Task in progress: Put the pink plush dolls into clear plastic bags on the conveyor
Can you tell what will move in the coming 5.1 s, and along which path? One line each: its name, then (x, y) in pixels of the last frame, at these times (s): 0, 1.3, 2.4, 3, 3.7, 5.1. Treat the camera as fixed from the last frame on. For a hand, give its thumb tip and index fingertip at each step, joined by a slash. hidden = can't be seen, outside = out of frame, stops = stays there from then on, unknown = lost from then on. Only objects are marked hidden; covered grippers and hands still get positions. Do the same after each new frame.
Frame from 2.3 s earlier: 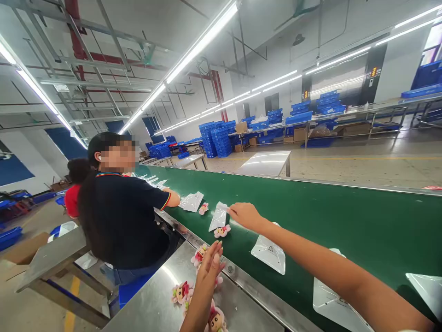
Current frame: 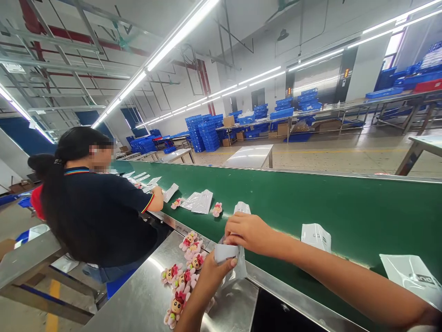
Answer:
clear plastic bag: (229, 260) (346, 238) (346, 238) (346, 238) hidden hidden
pink plush doll: (218, 210) (234, 214) hidden hidden hidden hidden
clear plastic bag: (191, 201) (191, 201) (202, 222) (188, 226) (213, 231) (259, 222)
pink plush doll: (177, 203) (177, 203) (177, 203) (177, 203) (214, 213) hidden
left hand: (237, 258)/(233, 256) (233, 224)/(239, 219) unknown
right hand: (226, 239)/(226, 239) (232, 187)/(231, 190) (206, 217)/(206, 223) (207, 201)/(210, 209) (216, 201)/(218, 206) (257, 202)/(259, 201)

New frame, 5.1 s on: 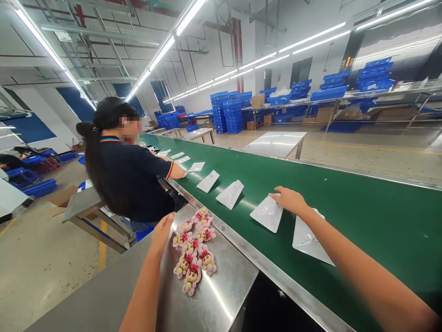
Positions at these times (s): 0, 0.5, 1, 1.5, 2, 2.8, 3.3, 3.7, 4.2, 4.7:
clear plastic bag: (268, 213) (284, 219) (284, 219) (284, 219) (284, 219) (284, 219) (284, 219) (284, 219) hidden hidden
clear plastic bag: (196, 167) (196, 167) (196, 167) (196, 167) (196, 167) (196, 167) (214, 170) (133, 178) (150, 258) (181, 240)
pink plush doll: hidden hidden (190, 176) (190, 176) (190, 176) (190, 176) (190, 176) (190, 176) (190, 176) (216, 202)
right hand: (271, 194)/(274, 193) (223, 220)/(219, 216) (219, 232)/(214, 228) (217, 234)/(211, 229) (215, 236)/(210, 230) (216, 183)/(218, 178) (218, 186)/(221, 185) (201, 191)/(203, 195) (208, 216)/(217, 214) (221, 193)/(225, 199)

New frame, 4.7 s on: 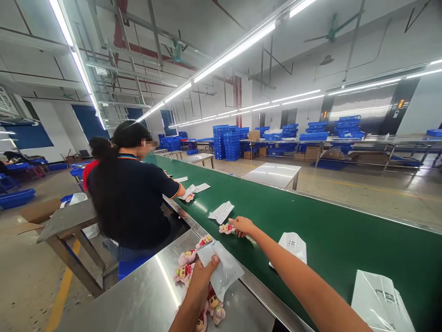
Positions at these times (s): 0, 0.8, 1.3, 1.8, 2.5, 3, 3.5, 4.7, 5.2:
clear plastic bag: (222, 267) (240, 267) (256, 279) (287, 264) (305, 271) (320, 257) stops
pink plush doll: (227, 229) (237, 241) (263, 255) hidden hidden hidden hidden hidden hidden
clear plastic bag: (201, 187) (201, 187) (201, 187) (201, 187) (201, 187) (223, 195) (230, 202) (254, 287) (254, 275)
pink plush doll: (189, 197) (189, 197) (189, 197) (189, 197) (189, 197) (189, 197) (189, 197) (189, 197) (245, 240)
left hand: (219, 254)/(219, 247) (242, 268)/(238, 271) (258, 274)/(256, 268) (283, 252)/(285, 252) (177, 234)/(180, 233) (178, 244)/(180, 243) (181, 239)/(183, 235) (241, 269)/(240, 264) (247, 270)/(245, 269)
right hand: (229, 219)/(233, 226) (242, 229)/(239, 232) (255, 245)/(253, 250) (288, 266)/(287, 271) (292, 243)/(295, 247) (219, 208)/(222, 198) (233, 206)/(236, 212) (235, 251)/(245, 257) (241, 231)/(248, 233)

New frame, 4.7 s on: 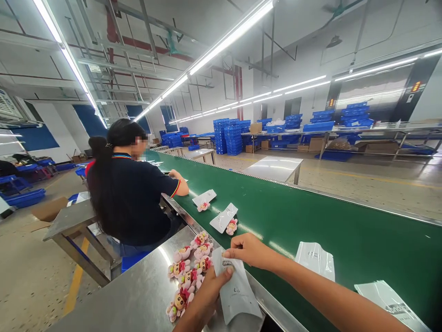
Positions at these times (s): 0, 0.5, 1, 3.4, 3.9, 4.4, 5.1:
clear plastic bag: (235, 289) (238, 276) (268, 280) hidden hidden hidden hidden
pink plush doll: (231, 226) (239, 237) (261, 258) hidden hidden hidden hidden
left hand: (232, 266)/(233, 260) (238, 267)/(237, 266) (260, 278)/(255, 269) (174, 239)/(178, 235) (173, 239)/(179, 236) (172, 240)/(178, 238) (169, 241)/(175, 238)
right hand: (225, 249)/(237, 254) (236, 228)/(243, 230) (258, 247)/(262, 250) unknown

